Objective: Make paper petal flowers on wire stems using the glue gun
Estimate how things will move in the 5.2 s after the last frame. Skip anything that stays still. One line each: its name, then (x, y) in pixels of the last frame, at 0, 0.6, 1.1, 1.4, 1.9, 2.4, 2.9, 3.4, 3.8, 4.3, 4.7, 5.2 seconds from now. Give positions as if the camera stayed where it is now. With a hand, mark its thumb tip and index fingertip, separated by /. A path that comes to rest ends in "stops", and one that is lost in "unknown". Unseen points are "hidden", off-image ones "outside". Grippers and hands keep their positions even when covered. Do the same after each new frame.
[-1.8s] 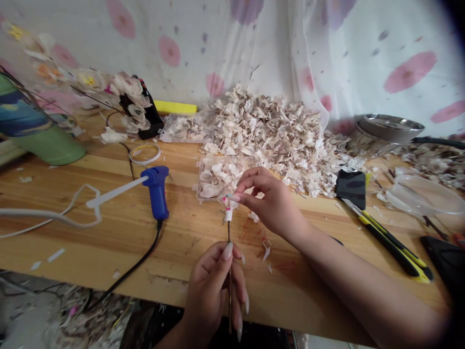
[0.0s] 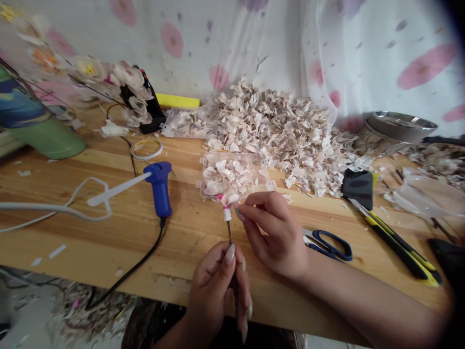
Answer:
paper flower with pink centre on wire stem: (227, 214) (226, 228) (223, 224) (225, 227) (229, 248) (223, 227) (223, 237) (218, 221) (223, 226) (212, 237) (217, 277) (217, 267)
white paper petal: (232, 199) (233, 208) (229, 207) (230, 211) (244, 238) (229, 212) (229, 222) hidden hidden hidden hidden hidden
left hand: (234, 248)/(243, 266) (241, 259)/(249, 276) (238, 258)/(245, 280) (236, 261)/(248, 282) (241, 274)/(255, 292) (238, 265)/(251, 286) (239, 271)/(255, 287) (225, 261)/(236, 285) (229, 269)/(238, 290) (226, 269)/(237, 287) (219, 267)/(225, 270) (217, 265)/(224, 271)
right hand: (244, 216)/(231, 210) (244, 221)/(231, 221) (247, 234)/(231, 227) (246, 230)/(232, 222) (257, 243)/(249, 239) (250, 244)/(235, 235) (246, 253)/(228, 238) (248, 246)/(229, 233) (244, 240)/(226, 228) (266, 255)/(266, 248) (258, 214)/(267, 218) (244, 215)/(252, 215)

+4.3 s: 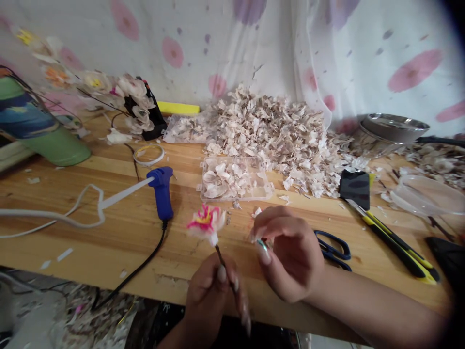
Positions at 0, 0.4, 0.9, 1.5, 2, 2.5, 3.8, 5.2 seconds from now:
paper flower with pink centre on wire stem: (212, 237) (218, 276) (217, 267) (203, 223) (209, 222) (214, 221) (210, 214) (154, 219)
blue glue gun: (162, 189) (162, 189) (162, 189) (162, 189) (162, 189) (162, 189) (162, 189) (207, 167)
left hand: (225, 267)/(235, 283) (219, 266)/(225, 269) (218, 265)/(224, 271) (221, 251)/(224, 265) (224, 253)/(227, 267) (228, 251)/(230, 262) (220, 248)/(223, 261) (159, 260)/(178, 273)
right hand: (261, 251)/(259, 243) (254, 214)/(263, 218) (241, 215)/(249, 215) (241, 207)/(246, 210) (237, 209)/(232, 210) (230, 223)/(238, 230) (318, 150)/(332, 177) (197, 180)/(200, 182)

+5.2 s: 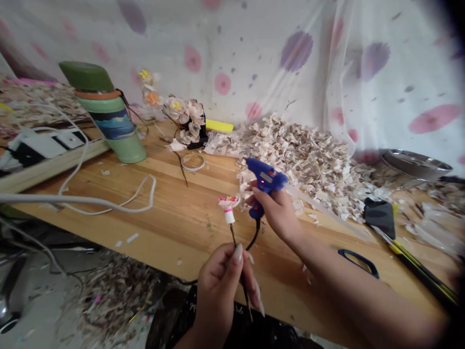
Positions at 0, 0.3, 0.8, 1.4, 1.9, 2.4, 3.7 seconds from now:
paper flower with pink centre on wire stem: (230, 217) (247, 209) (255, 213) (254, 215) (254, 214) (254, 215) (249, 212)
blue glue gun: (264, 181) (325, 232) (298, 247) (297, 248) (298, 248) (298, 245) (302, 243)
left hand: (243, 249)/(248, 264) (261, 235)/(263, 248) (268, 237)/(268, 253) (266, 239)/(267, 257) (266, 238)/(267, 257) (267, 239)/(267, 257) (260, 236)/(265, 250)
right hand: (253, 191)/(250, 193) (297, 234)/(294, 234) (279, 251)/(288, 260) (275, 250)/(286, 261) (276, 251)/(287, 264) (278, 248)/(289, 261) (283, 248)/(295, 257)

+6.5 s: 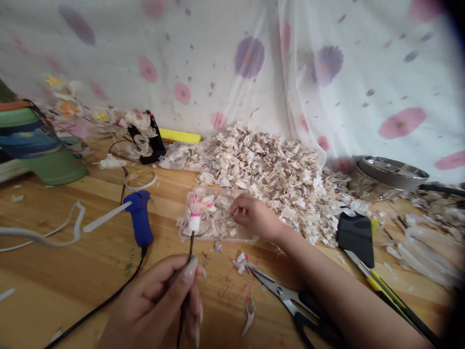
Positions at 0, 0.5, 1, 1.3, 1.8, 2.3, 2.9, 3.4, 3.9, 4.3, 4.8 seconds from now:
paper flower with pink centre on wire stem: (194, 224) (205, 188) (208, 197) (209, 196) (226, 208) (221, 203) (227, 208) (232, 216) stops
white paper petal: hidden (231, 207) (223, 203) (228, 213) (230, 229) (238, 214) (240, 198) (241, 203) stops
left hand: (199, 262)/(199, 268) (215, 216)/(214, 228) (218, 221)/(222, 225) (217, 223)/(221, 231) (229, 238)/(230, 246) (231, 231)/(228, 246) (230, 235)/(228, 250) (227, 246)/(225, 264) stops
right hand: (233, 218)/(229, 218) (228, 209)/(230, 209) (223, 211)/(226, 215) (222, 213)/(228, 223) (220, 231)/(232, 244) (237, 210)/(243, 219) (245, 208)/(244, 210) (249, 207)/(248, 211) (250, 205)/(247, 208) (251, 204)/(249, 208) (253, 203)/(252, 200)

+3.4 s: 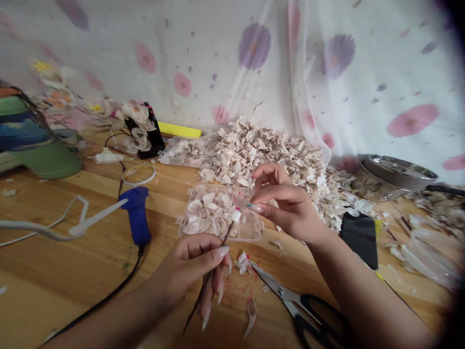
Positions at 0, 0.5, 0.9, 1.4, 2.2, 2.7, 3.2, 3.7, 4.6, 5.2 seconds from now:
paper flower with pink centre on wire stem: (235, 216) (235, 215) (235, 216) (235, 215) (228, 210) (227, 211) (227, 211) (226, 213) (230, 211) (229, 210)
left hand: (230, 249)/(227, 267) (229, 247)/(227, 265) (230, 247)/(226, 267) (229, 251)/(225, 268) (220, 241)/(221, 259) (220, 244)/(221, 263) (220, 248)/(219, 265) (219, 247)/(218, 268) (219, 243)/(218, 263) (219, 244)/(214, 265)
right hand: (254, 207)/(253, 212) (254, 204)/(252, 209) (255, 204)/(254, 208) (258, 203)/(257, 200) (241, 234)/(230, 229) (246, 224)/(237, 211) (246, 221)/(237, 208) (247, 221)/(236, 207) (257, 205)/(257, 192) (252, 209)/(264, 194)

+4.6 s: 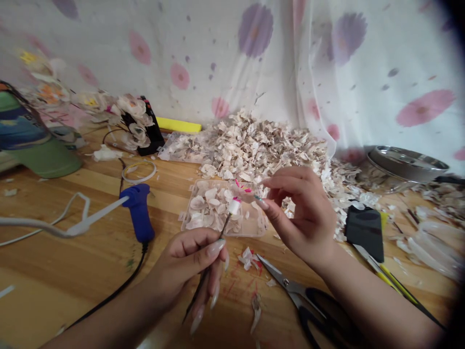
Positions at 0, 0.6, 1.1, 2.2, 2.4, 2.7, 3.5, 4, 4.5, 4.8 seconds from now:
right hand: (263, 201)/(262, 187) (257, 205)/(270, 188) (257, 203)/(259, 200) (260, 199)/(264, 193) (258, 200)/(264, 191) (259, 199)/(268, 187) (306, 189)/(321, 158) (283, 194)/(281, 181) (260, 204)/(259, 203) (256, 227)/(252, 229)

